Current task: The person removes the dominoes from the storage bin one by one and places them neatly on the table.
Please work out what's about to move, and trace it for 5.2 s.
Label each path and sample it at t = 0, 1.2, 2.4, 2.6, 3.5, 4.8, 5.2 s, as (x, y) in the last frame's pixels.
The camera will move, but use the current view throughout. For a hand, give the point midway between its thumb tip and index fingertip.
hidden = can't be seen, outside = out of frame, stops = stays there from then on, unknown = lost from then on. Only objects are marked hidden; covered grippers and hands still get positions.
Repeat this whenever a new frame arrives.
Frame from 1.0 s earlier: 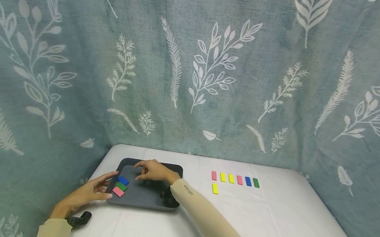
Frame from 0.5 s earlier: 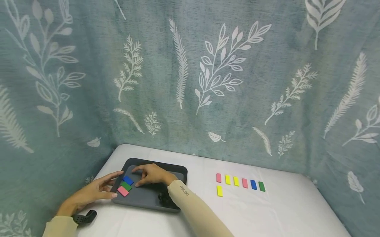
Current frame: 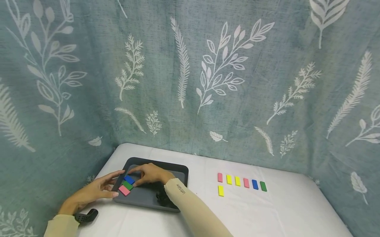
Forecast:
blue domino: (129, 180) (135, 177) (175, 170) (184, 170) (216, 180) (231, 192) (231, 192)
right hand: (138, 177) (142, 175) (180, 170) (188, 170) (219, 179) (235, 191) (234, 191)

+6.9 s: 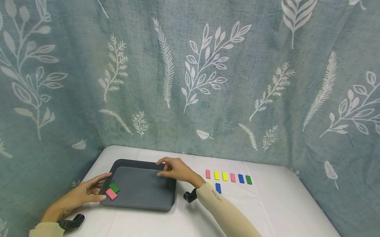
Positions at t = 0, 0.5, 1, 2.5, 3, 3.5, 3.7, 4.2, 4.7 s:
green domino: (115, 188) (115, 188) (115, 188) (115, 186) (121, 181) (138, 174) (145, 172) (162, 170) (179, 172)
right hand: (163, 168) (144, 169) (133, 173) (123, 184) (129, 179) (144, 173) (151, 171) (168, 170) (184, 171)

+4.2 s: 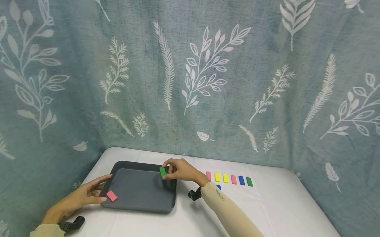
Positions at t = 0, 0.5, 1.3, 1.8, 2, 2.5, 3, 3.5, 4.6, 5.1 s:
green domino: (163, 172) (180, 173) (207, 182) (223, 188) (227, 190) stops
right hand: (168, 171) (185, 173) (211, 181) (226, 187) (230, 189) (233, 189) (232, 189) (231, 187) (193, 167) (169, 167)

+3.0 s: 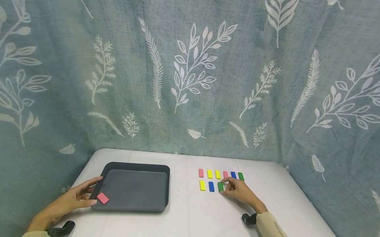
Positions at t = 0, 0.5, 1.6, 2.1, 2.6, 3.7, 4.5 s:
right hand: (224, 185) (223, 183) (185, 165) (161, 166) (141, 170) (115, 192) (111, 193)

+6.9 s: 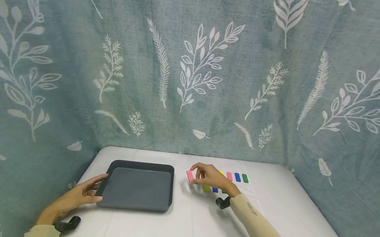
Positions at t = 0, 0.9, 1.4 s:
pink domino: (190, 176) (227, 186) (233, 189)
right hand: (195, 175) (231, 184) (237, 187)

